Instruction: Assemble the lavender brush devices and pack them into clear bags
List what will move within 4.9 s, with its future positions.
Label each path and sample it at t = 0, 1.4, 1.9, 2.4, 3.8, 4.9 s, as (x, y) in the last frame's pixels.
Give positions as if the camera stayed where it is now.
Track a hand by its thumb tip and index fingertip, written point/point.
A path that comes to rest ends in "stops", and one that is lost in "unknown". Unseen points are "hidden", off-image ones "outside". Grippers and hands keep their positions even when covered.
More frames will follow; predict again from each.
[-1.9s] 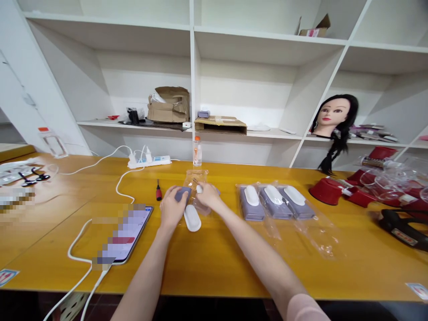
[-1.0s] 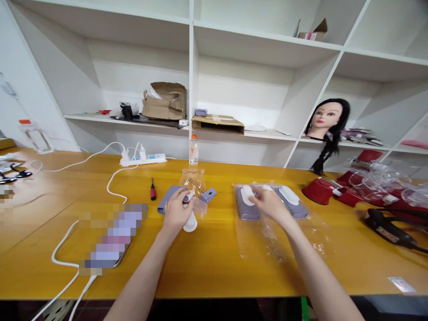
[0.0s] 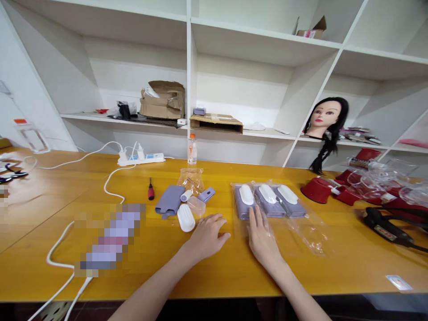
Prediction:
lavender perforated brush body: (245, 204) (249, 223) (278, 242) (307, 250) (202, 205) (212, 218)
white oval brush head: (246, 193) (252, 211) (280, 229) (309, 230) (207, 197) (216, 211)
lavender end cap with rod: (245, 215) (259, 242) (301, 264) (352, 284) (212, 225) (218, 245)
white lint roller: hidden (238, 194) (257, 214) (271, 216) (192, 177) (206, 184)
clear roller cover: hidden hidden hidden hidden (192, 175) (206, 182)
clear plastic bag: (247, 212) (250, 215) (248, 211) (247, 207) (239, 204) (239, 204)
left hand: (228, 234)/(229, 223) (233, 188)/(238, 191) unknown
right hand: (255, 227)/(251, 206) (251, 245)/(266, 225) (293, 265)/(306, 251) (350, 274)/(341, 257) (208, 230)/(220, 205) (218, 247)/(223, 242)

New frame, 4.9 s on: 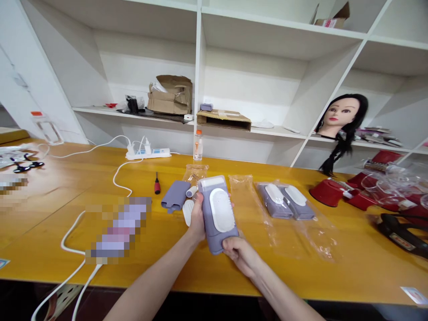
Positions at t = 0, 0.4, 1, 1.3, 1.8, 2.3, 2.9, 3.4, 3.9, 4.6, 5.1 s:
lavender perforated brush body: (218, 216) (217, 215) (221, 219) (221, 219) (220, 236) (204, 248) (200, 210) (206, 210) (209, 243) (212, 246) (203, 225)
white oval brush head: (222, 210) (221, 212) (225, 215) (225, 216) (230, 237) (216, 247) (203, 204) (212, 204) (216, 244) (219, 242) (207, 221)
lavender end cap with rod: (223, 243) (222, 244) (224, 248) (225, 249) (210, 265) (188, 277) (197, 234) (212, 235) (192, 268) (197, 272) (196, 251)
white lint roller: (213, 182) (211, 183) (217, 186) (217, 187) (238, 204) (231, 216) (205, 180) (200, 179) (229, 208) (232, 207) (235, 207)
clear roller cover: (213, 179) (211, 181) (217, 184) (217, 184) (239, 201) (246, 187) (229, 215) hidden hidden hidden hidden
left hand: (200, 191)/(227, 196) (199, 192)/(228, 196) (205, 193)/(231, 200) (206, 194)/(229, 199) (223, 205)/(236, 211) (217, 205)/(234, 225) (194, 182)/(216, 187) (190, 187)/(211, 187) (218, 207)/(233, 226) (220, 208)/(239, 229) unknown
right hand: (223, 245)/(228, 241) (221, 244)/(225, 241) (222, 249)/(225, 245) (226, 251)/(224, 245) (247, 197)/(239, 185) (242, 174)/(235, 185) (224, 194)/(227, 196) (210, 234)/(208, 215) (228, 207)/(220, 207) (226, 205)/(218, 210) (236, 193)/(228, 197)

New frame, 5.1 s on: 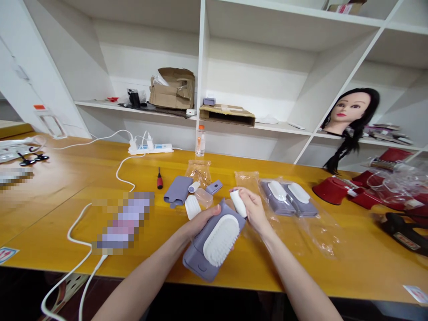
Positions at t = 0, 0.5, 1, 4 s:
lavender perforated brush body: (206, 221) (200, 204) (204, 206) (202, 197)
white oval brush head: (211, 218) (201, 200) (205, 202) (213, 193)
lavender end cap with rod: (199, 245) (199, 229) (204, 231) (208, 221)
white lint roller: (238, 203) (227, 199) (220, 195) hidden

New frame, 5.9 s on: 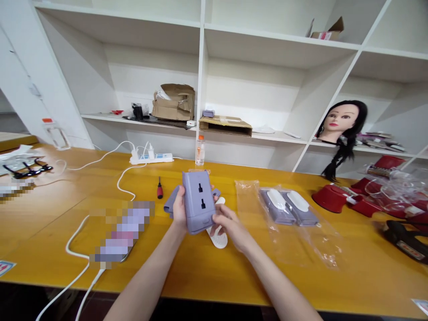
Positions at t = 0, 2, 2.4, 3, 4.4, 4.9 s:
lavender perforated brush body: (199, 199) (209, 200) (210, 199) (210, 206) (209, 209) (213, 212)
lavender end cap with rod: (201, 224) (215, 225) (215, 225) (215, 235) (217, 236) (218, 240)
left hand: (183, 185)/(207, 182) (208, 196)/(205, 194) (209, 195)/(209, 192) (209, 201)/(216, 192) (209, 207)/(211, 190) (214, 211)/(218, 196)

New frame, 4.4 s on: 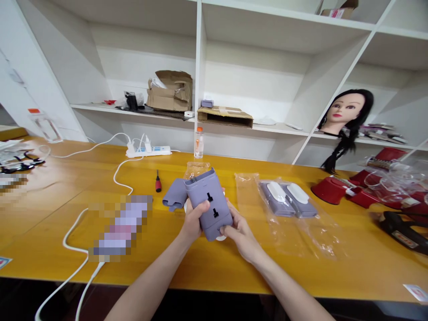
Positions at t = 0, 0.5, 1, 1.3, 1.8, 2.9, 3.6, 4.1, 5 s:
lavender perforated brush body: (209, 202) (214, 206) (214, 205) (217, 206) (213, 207) (211, 201) (202, 196) (200, 195) (203, 192)
lavender end cap with rod: (218, 229) (219, 233) (221, 233) (222, 236) (218, 239) (218, 232) (215, 218) (216, 218) (217, 214)
left hand: (210, 201)/(211, 183) (215, 205)/(219, 189) (214, 201)/(218, 187) (210, 205)/(223, 187) (207, 209)/(226, 202) (202, 194)/(216, 185) (210, 198)/(206, 183) (207, 198)/(203, 180) (212, 199)/(207, 181)
right hand: (221, 230)/(219, 213) (215, 241)/(216, 230) (216, 240)/(220, 226) (219, 239)/(221, 229) (216, 241)/(221, 235) (215, 235)/(218, 226) (201, 232)/(213, 204) (202, 229)/(213, 197) (204, 229)/(214, 195)

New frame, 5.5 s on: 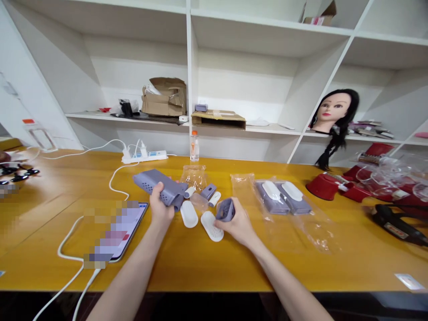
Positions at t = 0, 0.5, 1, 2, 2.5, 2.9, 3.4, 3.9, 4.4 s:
lavender perforated brush body: (160, 187) (183, 189) (179, 187) (228, 173) (218, 175) (211, 176) (202, 177) (207, 176) (209, 178)
lavender end cap with rod: (225, 210) (234, 196) (226, 188) (227, 193) stops
left hand: (165, 181)/(170, 176) (176, 182)/(186, 180) (177, 179)/(179, 181) (192, 182)/(186, 176) (198, 190)/(198, 185) (196, 190)/(197, 186) (201, 190)/(194, 179) (202, 194)/(201, 190) (207, 199)/(207, 194)
right hand: (215, 223)/(223, 207) (224, 196)/(230, 193) (219, 185)/(230, 186) (232, 179)/(231, 177) unknown

